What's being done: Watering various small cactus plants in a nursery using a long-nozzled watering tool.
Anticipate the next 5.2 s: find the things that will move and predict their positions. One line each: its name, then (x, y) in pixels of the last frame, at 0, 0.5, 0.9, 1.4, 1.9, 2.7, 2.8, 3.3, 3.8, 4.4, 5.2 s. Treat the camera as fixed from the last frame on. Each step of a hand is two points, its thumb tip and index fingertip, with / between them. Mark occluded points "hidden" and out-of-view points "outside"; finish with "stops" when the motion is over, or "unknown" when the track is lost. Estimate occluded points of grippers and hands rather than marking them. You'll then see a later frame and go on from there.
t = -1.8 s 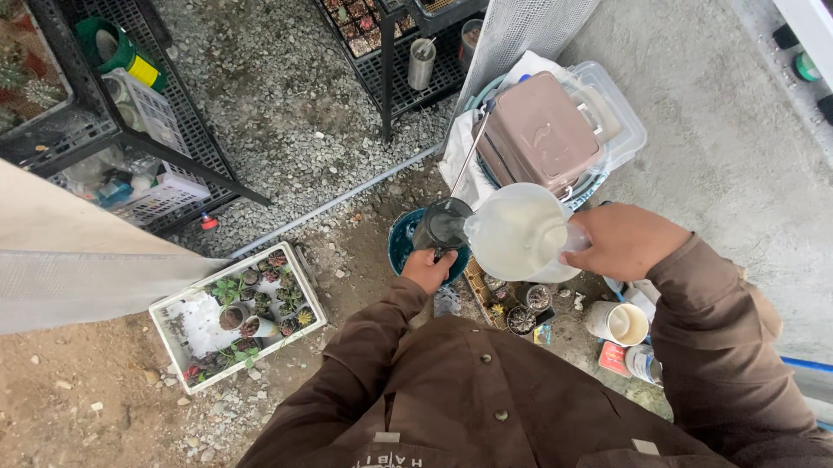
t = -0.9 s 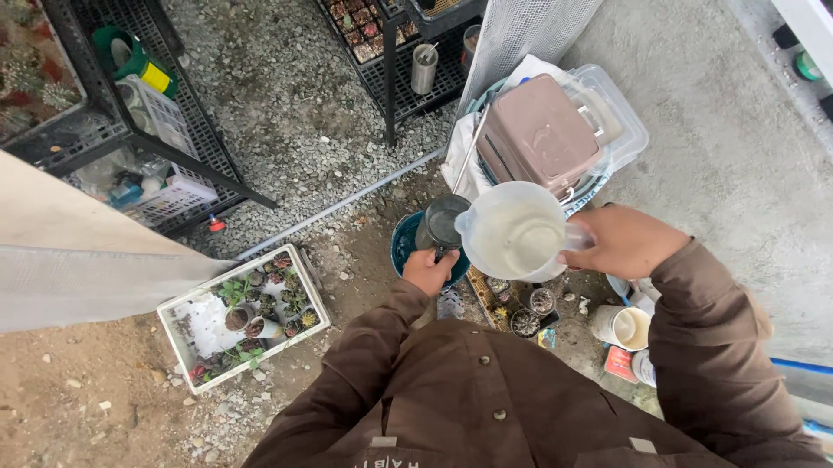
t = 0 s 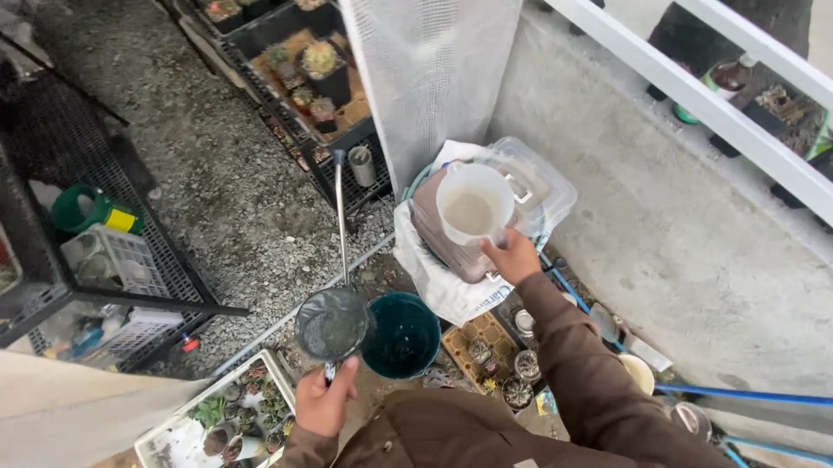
dark watering can with long metal spout: (332, 325) (369, 304) (377, 299) (324, 314) (136, 389) (35, 181) (4, 133) outside outside outside outside
left hand: (353, 363)/(356, 378) (384, 343)/(384, 358) (392, 338)/(393, 354) (343, 350)/(344, 376) (151, 424)/(154, 454) (32, 194)/(40, 193) (3, 139)/(8, 138) outside outside outside outside
right hand: (484, 242)/(490, 237) (476, 231)/(488, 230) (476, 228)/(493, 226) (425, 245)/(440, 216) (217, 317)/(219, 318) (63, 144)/(66, 153) (36, 93)/(43, 107) outside outside outside outside

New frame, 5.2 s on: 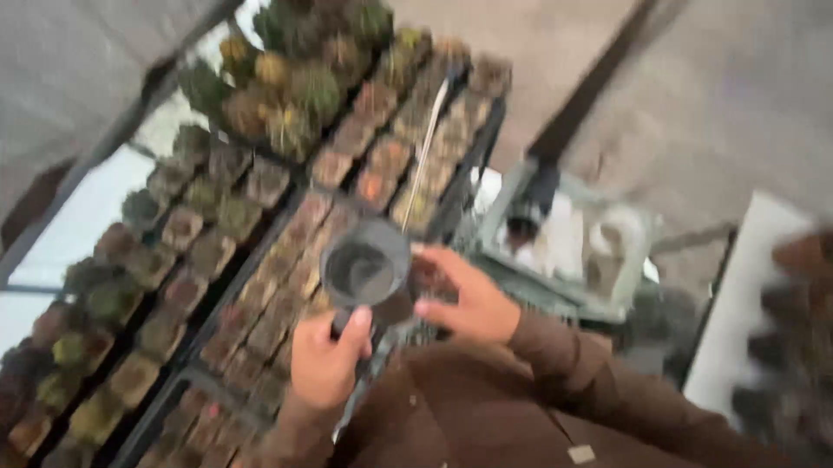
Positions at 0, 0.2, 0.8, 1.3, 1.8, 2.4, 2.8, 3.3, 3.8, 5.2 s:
dark watering can with long metal spout: (368, 269) (401, 212) (450, 167) (447, 154) (461, 153) (450, 147) (455, 137) (466, 147) (440, 139) (431, 116)
left hand: (364, 308)/(361, 344) (397, 255)/(395, 287) (451, 199)/(449, 227) (450, 180)/(448, 212) (466, 179)/(458, 213) (453, 175)/(451, 209) (459, 163)/(456, 196) (472, 169)/(464, 204) (443, 166)/(446, 202) (438, 141)/(448, 178)
right hand: (422, 303)/(412, 249) (450, 243)/(435, 190) (491, 181)/(469, 155) (484, 172)/(466, 158) (495, 173)/(480, 160) (486, 164)/(466, 149) (491, 152)/(472, 141) (500, 169)/(486, 156) (479, 152)/(459, 136) (471, 128)/(446, 111)

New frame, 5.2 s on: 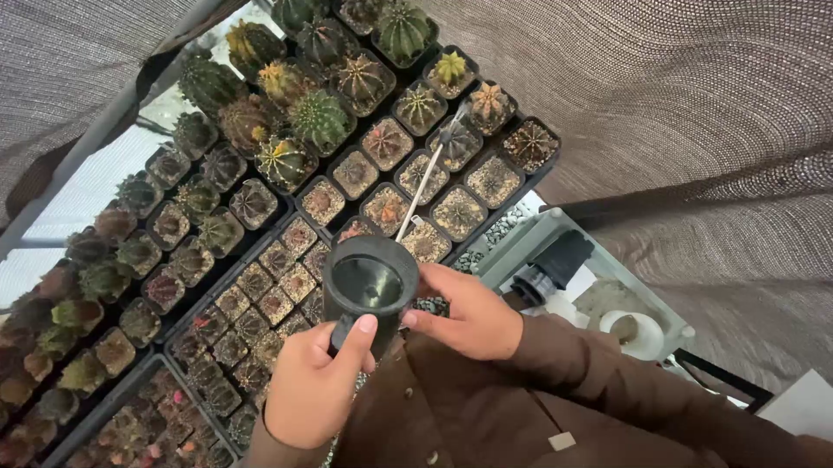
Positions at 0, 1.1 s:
dark watering can with long metal spout: (371, 283) (361, 253)
left hand: (365, 324)/(363, 369) (361, 287)/(364, 333)
right hand: (406, 321)/(394, 275) (399, 283)/(383, 240)

